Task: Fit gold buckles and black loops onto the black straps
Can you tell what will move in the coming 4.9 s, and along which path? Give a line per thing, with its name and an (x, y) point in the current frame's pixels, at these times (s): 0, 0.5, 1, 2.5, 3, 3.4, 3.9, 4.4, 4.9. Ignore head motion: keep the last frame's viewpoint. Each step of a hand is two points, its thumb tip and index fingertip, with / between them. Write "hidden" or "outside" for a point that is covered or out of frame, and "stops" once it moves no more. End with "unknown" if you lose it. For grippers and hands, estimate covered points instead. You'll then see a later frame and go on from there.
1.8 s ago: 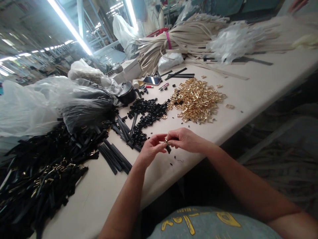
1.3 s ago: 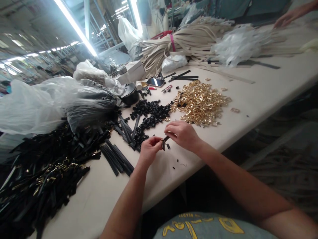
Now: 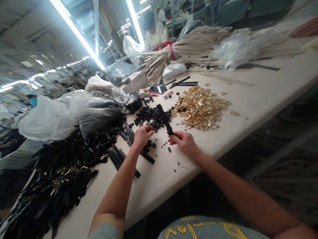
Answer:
black strap with gold buckle: (165, 121) (168, 127) (165, 130) (162, 134) (162, 135) (163, 133) (164, 134) (162, 133) (164, 135)
small black loop: hidden (155, 130) (164, 135) (165, 139) (165, 140) (167, 138) stops
left hand: (153, 131)/(152, 130) (156, 132)/(156, 132) (164, 136)/(162, 138) (162, 142)/(166, 138) (164, 142)/(165, 140) stops
right hand: (169, 136)/(169, 137) (169, 136)/(170, 140) (168, 138)/(167, 142) (167, 143)/(170, 147) (168, 142)/(166, 145) (170, 141)/(164, 139) (170, 141)/(163, 137) stops

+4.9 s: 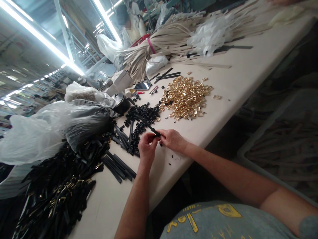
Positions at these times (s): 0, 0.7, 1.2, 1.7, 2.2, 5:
black strap with gold buckle: (154, 131) (150, 129) (148, 131) (147, 136) (147, 134) (90, 175)
left hand: (157, 138)/(155, 136) (157, 138)/(158, 135) (157, 137)/(153, 133) (159, 140)/(157, 134) (156, 135)/(156, 133) (85, 179)/(87, 173)
right hand: (161, 137)/(154, 133) (158, 137)/(155, 136) (160, 137)/(159, 138) (162, 139)/(160, 141) (161, 136)/(161, 138) unknown

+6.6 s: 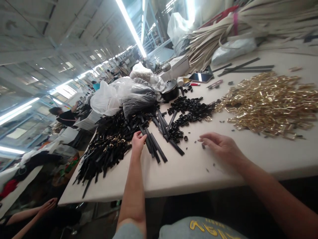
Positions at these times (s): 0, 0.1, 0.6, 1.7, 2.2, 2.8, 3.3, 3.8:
flat black strap: (146, 138) (151, 131) (189, 131) (210, 137) (209, 136) (214, 144) (211, 142) (216, 145)
left hand: (148, 134)/(144, 132) (154, 129)/(150, 128) (189, 128)/(184, 124) (215, 151)/(208, 151) (199, 134)/(193, 136) (195, 136)/(192, 136) (198, 136)/(195, 132) (198, 136)/(195, 130)
right hand: (203, 139)/(200, 138) (203, 138)/(201, 136) (200, 141)/(198, 136) (218, 126)/(215, 128) (216, 136)/(217, 146) (206, 145)/(205, 144) (208, 139)/(204, 143) (203, 142)/(205, 140)

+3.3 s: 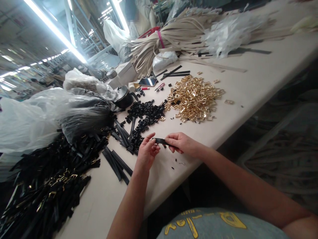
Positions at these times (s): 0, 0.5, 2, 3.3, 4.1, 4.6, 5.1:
flat black strap: (167, 142) (172, 143) (178, 136) (181, 137) (192, 136) (184, 137) (180, 139)
small black loop: hidden hidden hidden hidden (145, 128) (155, 138) (159, 139)
left hand: (156, 139)/(154, 135) (156, 139)/(153, 133) (162, 146)/(163, 150) (157, 140)/(159, 143) (146, 130)/(146, 130) (154, 138)/(152, 140) (158, 139)/(155, 139)
right hand: (164, 140)/(163, 144) (161, 143)/(163, 140) (170, 136)/(170, 137) (167, 138)/(169, 139) (173, 135)/(174, 137) (169, 135)/(169, 137) (165, 140)/(167, 142)

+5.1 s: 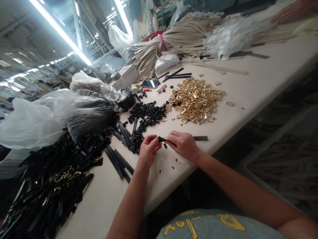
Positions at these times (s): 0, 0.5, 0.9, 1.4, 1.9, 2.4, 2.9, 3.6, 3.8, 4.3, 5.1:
flat black strap: (181, 139) (176, 142) (174, 142) (179, 137) (178, 139) (177, 140) (178, 138) (180, 133) (180, 132) (181, 134) (182, 135)
small black loop: (160, 139) (167, 143) (168, 141) (174, 137) hidden hidden hidden hidden hidden hidden hidden
gold buckle: hidden hidden hidden hidden (164, 120) (166, 115) (162, 114) (157, 122) (160, 121) (165, 125) (164, 126)
left hand: (159, 139)/(156, 138) (165, 144)/(162, 144) (159, 141)/(161, 141) (140, 134)/(142, 134) (161, 123)/(163, 120) (164, 120)/(165, 121) (160, 116)/(162, 111) (152, 123)/(156, 120) (155, 124)/(158, 117) (162, 126)/(164, 125) (165, 125)/(164, 124)
right hand: (166, 140)/(168, 142) (163, 146)/(162, 134) (166, 142)/(167, 143) (168, 136)/(173, 139) (166, 139)/(172, 143) (165, 141)/(171, 143) (166, 138)/(168, 140) (172, 130)/(170, 132) stops

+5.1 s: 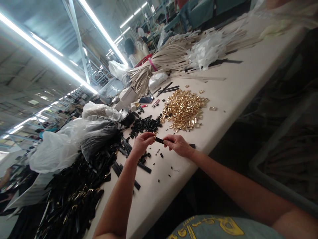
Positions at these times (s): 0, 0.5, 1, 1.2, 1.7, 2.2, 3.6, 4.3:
flat black strap: (172, 143) (172, 143) (171, 144) (169, 146) (149, 153) (150, 152) (144, 152) (147, 152)
gold buckle: (155, 138) (156, 139) (159, 140) (158, 144) (143, 153) (145, 151) (146, 150) (147, 149)
left hand: (155, 137)/(155, 136) (156, 136)/(156, 135) (159, 141)/(158, 136) (157, 145)/(156, 141) (143, 153)/(141, 152) (144, 155)/(144, 153) (144, 152)/(144, 151) (141, 153)/(144, 152)
right hand: (164, 142)/(161, 143) (163, 142)/(161, 144) (163, 143)/(161, 144) (163, 148)/(160, 149) (145, 157)/(149, 160) (146, 155)/(150, 159) (148, 153)/(151, 154) (149, 151)/(152, 154)

